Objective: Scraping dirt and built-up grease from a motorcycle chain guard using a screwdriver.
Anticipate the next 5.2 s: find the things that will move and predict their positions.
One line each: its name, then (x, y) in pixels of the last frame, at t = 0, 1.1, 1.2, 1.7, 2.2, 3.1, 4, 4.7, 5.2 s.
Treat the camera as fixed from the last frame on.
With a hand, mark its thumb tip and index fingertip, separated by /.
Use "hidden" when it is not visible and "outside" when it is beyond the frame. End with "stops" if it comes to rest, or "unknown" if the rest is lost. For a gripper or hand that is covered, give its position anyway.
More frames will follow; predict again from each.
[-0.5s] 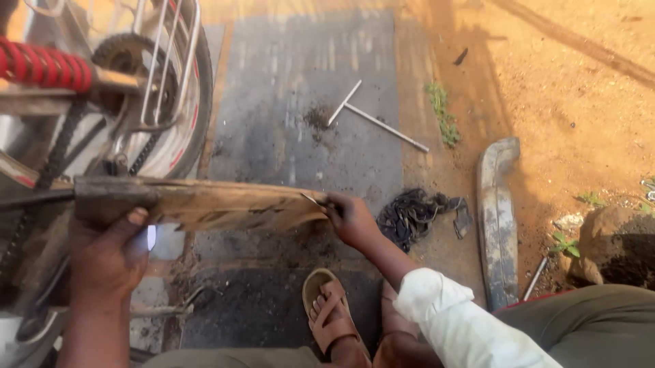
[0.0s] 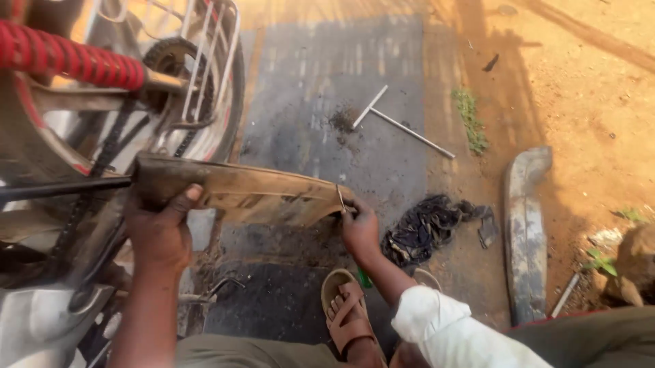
dusty brown chain guard: (244, 192) (227, 182) (227, 185) (209, 185) (198, 181) (252, 203) (242, 185) (218, 191) (238, 187)
green-handled screwdriver: (352, 233) (305, 196) (321, 199) (285, 187) (288, 208) (311, 234) (313, 188) (274, 189) (283, 229)
left hand: (194, 192)/(168, 169) (210, 185)/(185, 161) (209, 184)/(187, 160) (204, 182)/(190, 151) (196, 173)/(172, 137) (221, 197)/(204, 166) (219, 189)/(210, 162) (219, 208)/(207, 157) (246, 204)/(214, 152)
right hand: (343, 217)/(341, 211) (284, 190)/(275, 178) (301, 190)/(290, 181) (273, 188)/(267, 181) (277, 207)/(269, 203) (289, 217)/(283, 214) (287, 184)/(282, 179) (252, 193)/(246, 190) (253, 222)/(245, 213)

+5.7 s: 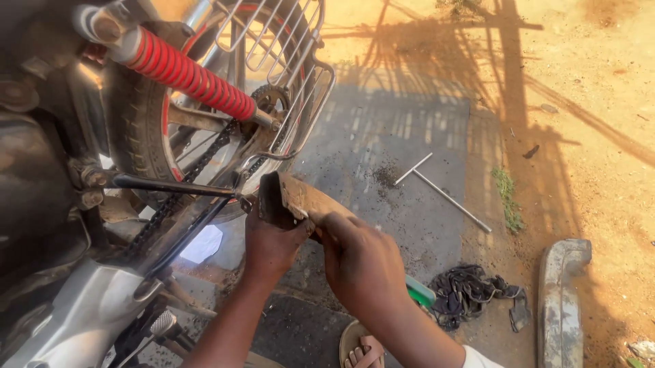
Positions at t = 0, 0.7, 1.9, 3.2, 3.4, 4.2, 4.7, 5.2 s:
dusty brown chain guard: (307, 204) (317, 208) (321, 208) (329, 219) (326, 221) (306, 229) (298, 224) (299, 231)
green-handled screwdriver: (358, 256) (385, 271) (381, 269) (393, 267) (382, 259) (422, 291) (412, 284) (425, 279)
left hand: (318, 215)/(296, 181) (331, 220)/(308, 187) (335, 227)/(313, 197) (334, 239)/(312, 191) (324, 240)/(307, 189) (263, 234)/(265, 191) (248, 236)/(254, 196) (248, 237)/(262, 201)
right hand: (324, 232)/(316, 222) (349, 252)/(344, 239) (344, 246)/(351, 244) (363, 250)/(363, 246) (360, 245)/(360, 241) (398, 276)/(399, 272) (392, 274)/(390, 269) (398, 268)/(399, 266)

